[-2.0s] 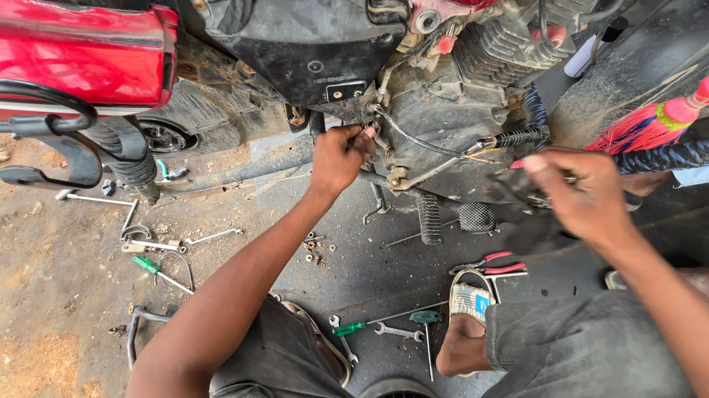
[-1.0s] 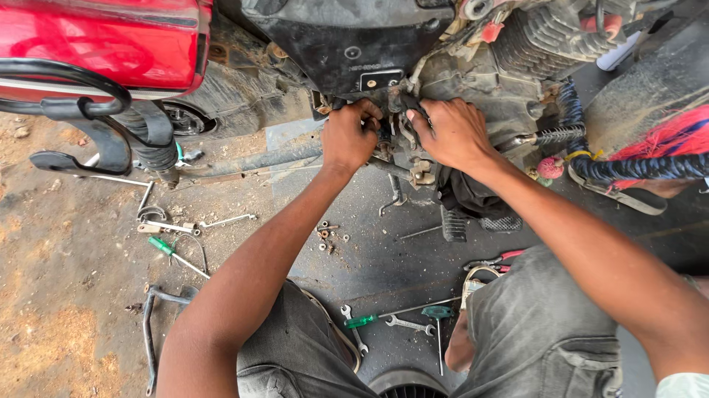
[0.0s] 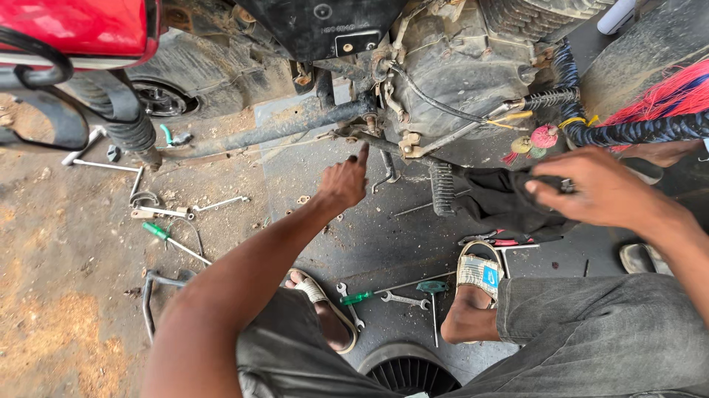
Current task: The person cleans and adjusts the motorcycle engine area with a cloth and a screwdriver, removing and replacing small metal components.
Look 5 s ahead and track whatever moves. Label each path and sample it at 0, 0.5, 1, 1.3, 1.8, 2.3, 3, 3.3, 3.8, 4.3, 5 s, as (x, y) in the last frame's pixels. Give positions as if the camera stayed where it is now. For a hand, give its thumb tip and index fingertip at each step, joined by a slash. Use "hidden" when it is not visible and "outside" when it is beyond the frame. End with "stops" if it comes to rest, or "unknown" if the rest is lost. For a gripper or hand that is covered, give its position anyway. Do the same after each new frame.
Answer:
black cloth: (510, 205) (494, 210) (490, 211) (484, 212) (487, 211) (489, 214) (484, 214) (488, 214) (485, 213) (478, 207) (491, 218)
black cable with yellow wire ends: (443, 108) (443, 108) (443, 108) (430, 118) (445, 88) (442, 76) stops
left hand: (364, 182)/(363, 150) (351, 122)/(353, 104) (390, 129)/(366, 94) (389, 124)/(379, 99) (390, 118)/(389, 101) (367, 94)/(368, 90) (376, 96)/(379, 97) (367, 92)/(374, 99) (371, 98)/(375, 96) (345, 190)/(357, 177) (351, 152)/(352, 114)
right hand: (527, 190)/(531, 177) (506, 210)/(490, 190) (501, 217)/(483, 199) (502, 230)/(486, 212) (494, 216)/(478, 202) (494, 204)/(480, 191) (479, 204)/(465, 189) (480, 202)/(468, 188) (483, 201)/(469, 188) (471, 197)/(462, 185) (490, 213)/(477, 196)

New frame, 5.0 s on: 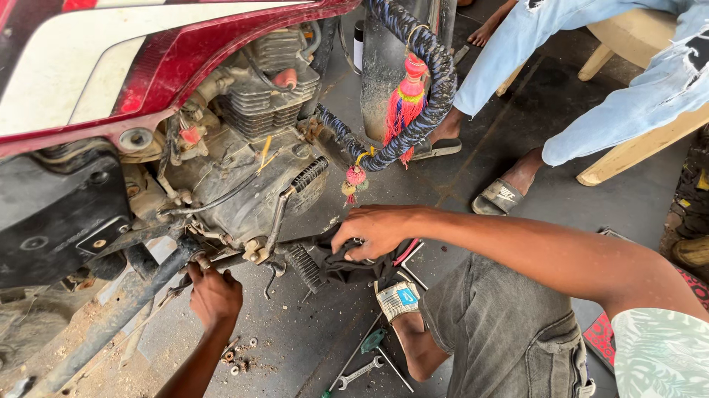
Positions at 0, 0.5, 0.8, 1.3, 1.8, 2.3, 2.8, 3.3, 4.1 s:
black cloth: (357, 263) (357, 269) (352, 270) (363, 253) (365, 242) (359, 241) (359, 245) (356, 237) (362, 222)
small cylindrical metal part: hidden hidden hidden hidden hidden (261, 293) (231, 286) (220, 244) (218, 249)
left hand: (222, 281)/(200, 249) (221, 260)/(215, 256) (222, 243)/(227, 270) (226, 279)/(216, 280) (227, 309)/(229, 293) (264, 287)/(265, 285) (233, 278)/(223, 267) (229, 254)/(222, 250) (238, 263)/(210, 256)
right hand: (352, 261)/(337, 253) (350, 266)/(335, 262) (340, 273)/(325, 267) (345, 239)/(352, 219) (349, 228)/(360, 217) (328, 225)/(359, 224) (333, 223)/(361, 218) (326, 217)/(357, 215) (332, 193)/(347, 190)

